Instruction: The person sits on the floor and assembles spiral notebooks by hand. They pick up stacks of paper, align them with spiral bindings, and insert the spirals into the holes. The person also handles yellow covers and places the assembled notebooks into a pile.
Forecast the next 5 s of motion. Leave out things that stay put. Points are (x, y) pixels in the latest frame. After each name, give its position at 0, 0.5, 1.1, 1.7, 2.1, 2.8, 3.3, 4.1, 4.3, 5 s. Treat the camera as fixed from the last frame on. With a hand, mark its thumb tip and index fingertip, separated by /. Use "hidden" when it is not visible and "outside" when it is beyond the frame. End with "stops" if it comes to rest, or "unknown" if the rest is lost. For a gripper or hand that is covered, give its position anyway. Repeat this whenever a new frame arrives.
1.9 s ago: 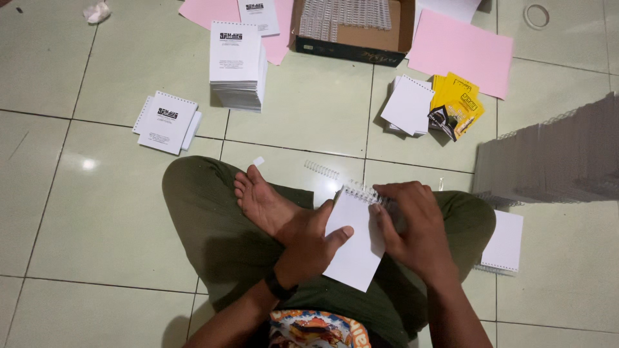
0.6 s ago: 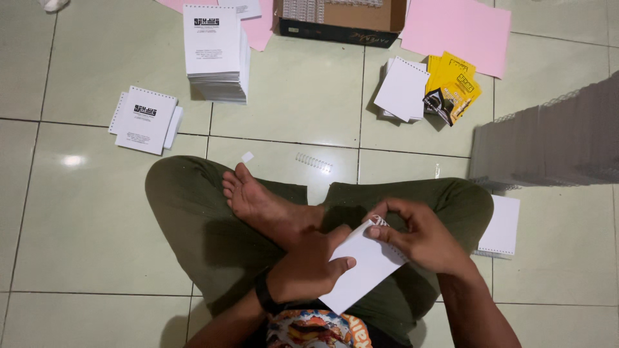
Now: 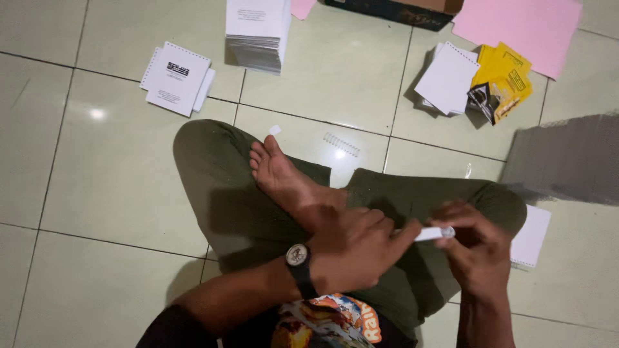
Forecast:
white spiral notebook: (422, 234) (445, 253) (452, 280) (425, 267) (402, 264) (386, 247) (371, 243) (371, 245) (375, 245) (392, 263)
left hand: (378, 251)/(410, 227) (418, 243)/(431, 237) (414, 275)/(438, 267) (388, 269)/(421, 254) (366, 280)/(403, 246) (372, 242)/(391, 226) (351, 237)/(378, 214) (353, 241)/(372, 219) (364, 236)/(395, 212) (371, 267)/(383, 254)
right hand: (433, 238)/(439, 230) (456, 264)/(454, 246) (461, 279)/(461, 267) (440, 267)/(442, 259) (434, 261)/(429, 253) (405, 250)/(415, 242) (395, 247)/(404, 243) (402, 248)/(409, 241) (401, 251)/(412, 247) (425, 272)/(416, 259)

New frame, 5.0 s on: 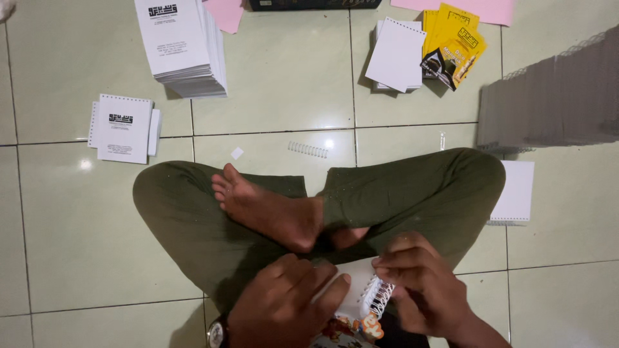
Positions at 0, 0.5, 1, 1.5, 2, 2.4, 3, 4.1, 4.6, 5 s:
white spiral notebook: (356, 286) (354, 282) (352, 275) (351, 286) (339, 295) (337, 291) (329, 280) (352, 282) (349, 271) (345, 275)
left hand: (335, 297)/(344, 279) (339, 297)/(346, 275) (340, 285)/(351, 270) (351, 305)/(352, 291) (344, 314)/(352, 317) (344, 316)/(349, 313) (341, 310)/(341, 289) (343, 299)/(343, 273) (336, 295)/(343, 266) (322, 282)/(340, 264)
right hand: (392, 286)/(381, 274) (379, 294)/(376, 280) (373, 292)/(373, 285) (401, 289)/(400, 279) (409, 292)/(410, 285) (398, 296)/(406, 283) (383, 306)/(384, 293) (360, 295)/(357, 268) (362, 274)/(360, 260) (360, 280)/(374, 261)

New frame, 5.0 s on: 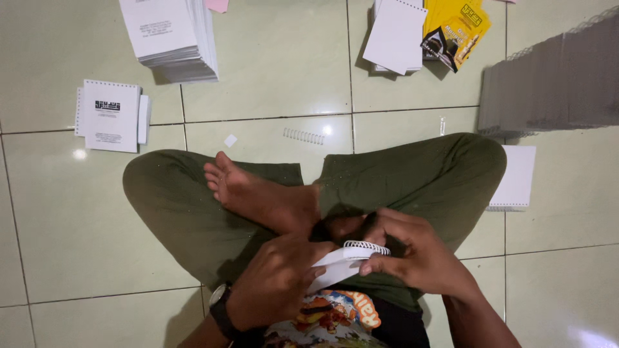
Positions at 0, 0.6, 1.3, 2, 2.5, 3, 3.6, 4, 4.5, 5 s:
white spiral notebook: (340, 266) (345, 264) (354, 249) (456, 240) (576, 187) (526, 176) (523, 178) (519, 167) stops
left hand: (317, 272)/(336, 255) (326, 263)/(343, 243) (326, 252)/(334, 228) (404, 244)/(405, 228) (373, 200)/(373, 193) (376, 197)/(375, 193) (382, 208)/(375, 187) (261, 182)/(272, 167) (107, 113)/(72, 102) (116, 111)/(75, 106)
right hand: (356, 271)/(370, 252) (349, 257)/(359, 245) (374, 246)/(373, 238) (461, 245)/(460, 235) (584, 218)/(588, 223) (527, 202)/(530, 206) (527, 203)/(540, 207) (499, 189)/(510, 183) (382, 156)/(387, 143) (381, 153)/(385, 143)

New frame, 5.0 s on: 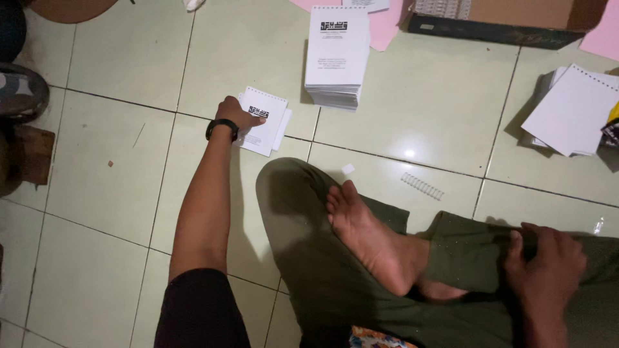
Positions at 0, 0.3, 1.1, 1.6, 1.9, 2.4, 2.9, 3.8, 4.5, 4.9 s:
bundle of punched white pages with black logo: (261, 121) (261, 121) (247, 126) (462, 128) (464, 126) (466, 133) (460, 138) (482, 142) (475, 133) (476, 145)
left hand: (266, 121)/(237, 108) (267, 122)/(236, 108) (258, 132)/(241, 115) (464, 135)/(451, 114) (454, 130)/(451, 112) (454, 133)/(451, 114) (457, 141)/(450, 127) (475, 149)/(472, 138) (462, 139)/(458, 131) (473, 151)/(467, 139)
right hand: (517, 237)/(526, 228) (517, 239)/(527, 231) (512, 237)/(522, 222) (476, 146)/(491, 125) (471, 139)/(476, 132) (472, 140)/(475, 138) (472, 150)/(476, 148) (494, 156)/(541, 126) (491, 150)/(503, 123) (498, 157)/(554, 119)

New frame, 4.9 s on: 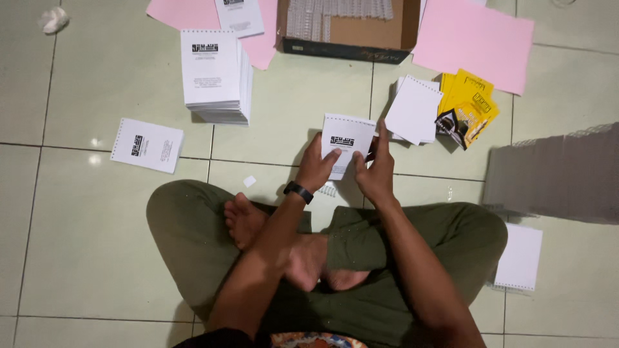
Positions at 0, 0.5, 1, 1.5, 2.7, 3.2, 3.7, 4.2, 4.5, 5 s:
bundle of punched white pages with black logo: (346, 146) (347, 149) (346, 146) (345, 153) (342, 153) (340, 128) (337, 138) (327, 146) (332, 159) (330, 218)
yellow printed cover: (467, 119) (467, 119) (471, 111) (468, 112) (342, 155) (340, 139) (337, 140) (327, 145) (332, 158) (328, 218)
blank white punched cover sheet: (413, 110) (413, 110) (413, 110) (413, 110) (413, 110) (413, 110) (413, 110) (415, 105) (411, 109) (365, 200)
left hand: (341, 151)/(336, 141) (341, 153)/(336, 143) (342, 148)/(337, 139) (344, 156)/(339, 143) (337, 149)/(335, 139) (327, 138)/(319, 125) (329, 142)/(324, 131) (328, 145)/(323, 141) (332, 157)/(326, 150) (324, 216)/(317, 200)
right hand: (358, 154)/(386, 119) (359, 156)/(376, 124) (464, 141)/(462, 119) (470, 133)/(466, 128) (357, 173)/(383, 141) (346, 143)/(352, 130) (343, 152)/(348, 142) (416, 142)/(412, 122) (414, 138)/(408, 138) (403, 234)/(382, 215)

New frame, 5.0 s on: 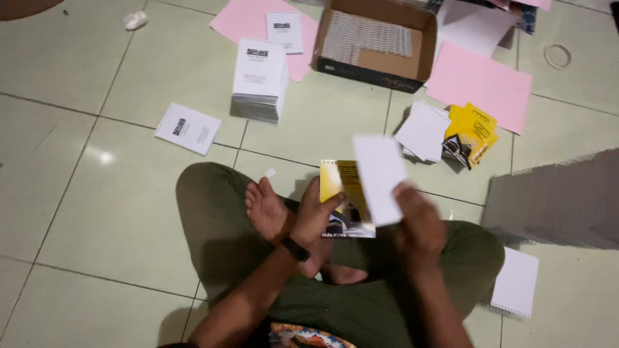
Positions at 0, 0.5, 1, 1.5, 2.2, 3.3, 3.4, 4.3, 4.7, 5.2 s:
bundle of punched white pages with black logo: (346, 200) (346, 203) (356, 132) (355, 135) (318, 205) (353, 289) (355, 295) (364, 303) (369, 309) (368, 296)
yellow printed cover: (345, 198) (339, 167) hidden hidden hidden hidden hidden hidden hidden hidden
blank white punched cover sheet: (381, 180) (349, 209) (355, 140) (353, 142) (319, 209) (353, 290) (355, 295) (363, 303) (368, 308) (370, 298)
white wire spiral binding: hidden hidden hidden hidden hidden (385, 250) (388, 253) (393, 264) (399, 281) (393, 267)
left hand: (342, 197)/(337, 184) (338, 199)/(332, 183) (344, 134)/(339, 118) (343, 139)/(340, 131) (314, 194)/(303, 190) (352, 277)/(359, 249) (353, 281)/(357, 261) (355, 293)/(343, 285) (357, 303)/(353, 287) (358, 302)/(365, 272)
right hand: (411, 212)/(395, 192) (367, 229)/(395, 187) (360, 146)/(368, 132) (351, 154)/(357, 144) (332, 197)/(344, 173) (374, 252)/(375, 242) (374, 257)/(377, 246) (382, 277)/(374, 239) (365, 260)/(362, 262) (372, 267)/(372, 263)

